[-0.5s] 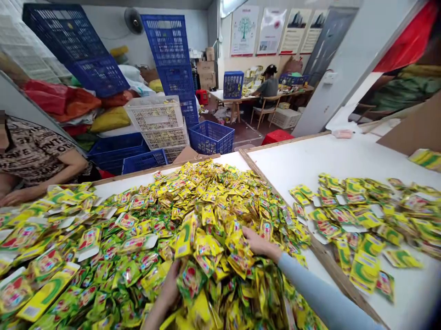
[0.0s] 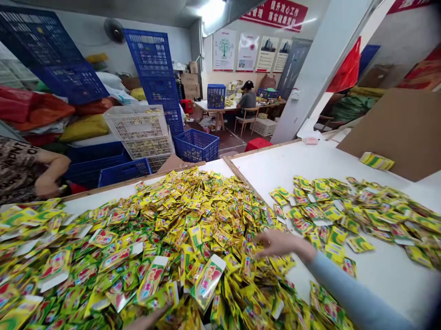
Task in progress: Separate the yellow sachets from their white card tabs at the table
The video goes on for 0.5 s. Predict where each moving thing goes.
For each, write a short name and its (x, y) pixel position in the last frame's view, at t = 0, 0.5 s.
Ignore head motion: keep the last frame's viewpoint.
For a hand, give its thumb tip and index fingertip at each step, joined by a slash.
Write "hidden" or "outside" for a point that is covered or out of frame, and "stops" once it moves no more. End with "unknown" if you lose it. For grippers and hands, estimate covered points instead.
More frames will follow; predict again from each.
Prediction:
right hand: (250, 231)/(253, 225) (240, 201)/(239, 198)

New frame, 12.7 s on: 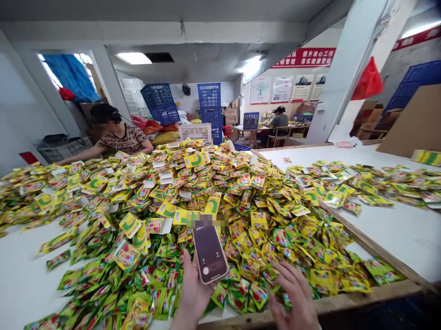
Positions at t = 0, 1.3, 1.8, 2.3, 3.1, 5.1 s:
yellow card sleeve with white tab: (210, 239) (210, 239) (210, 239) (210, 239) (213, 250) (262, 325)
small bunch of yellow and green sachets: hidden hidden hidden (283, 262) (259, 267) outside
right hand: (271, 293)/(271, 286) (296, 285)/(298, 271) (285, 287)/(280, 270) (282, 270)/(280, 273) (272, 284)/(262, 279) outside

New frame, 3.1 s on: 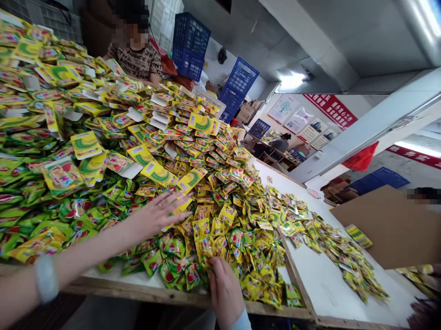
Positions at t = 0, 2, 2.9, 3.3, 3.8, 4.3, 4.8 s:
yellow card sleeve with white tab: (174, 218) (195, 311) (245, 273) stops
small bunch of yellow and green sachets: (209, 254) (203, 324) hidden hidden hidden hidden hidden
small bunch of green and yellow sachets: hidden hidden (206, 274) (218, 268) (216, 251) (217, 264) (200, 271)
left hand: (164, 219)/(192, 216) outside/(220, 306) (205, 251)/(207, 242) (202, 238)/(205, 231) (206, 252)/(208, 240) (212, 262)/(214, 259) (196, 189)/(193, 170)
right hand: (213, 273)/(206, 265) outside (210, 293)/(200, 285) (222, 272)/(218, 270) (224, 263)/(224, 264) (215, 273)/(215, 261) (200, 277)/(199, 268)

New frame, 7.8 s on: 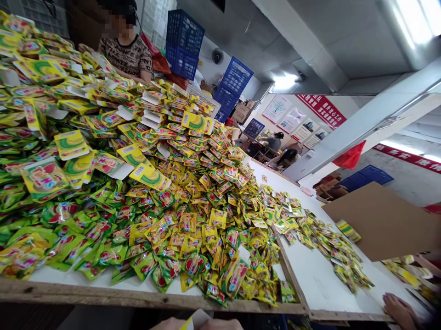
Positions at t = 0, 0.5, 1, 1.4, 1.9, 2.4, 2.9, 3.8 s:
yellow card sleeve with white tab: (235, 272) (235, 272) (235, 273) (210, 297) (202, 296) hidden hidden hidden
small bunch of green and yellow sachets: hidden hidden (184, 303) (188, 288) hidden hidden hidden hidden
small yellow sachet: hidden hidden hidden hidden hidden hidden (166, 219) (188, 242)

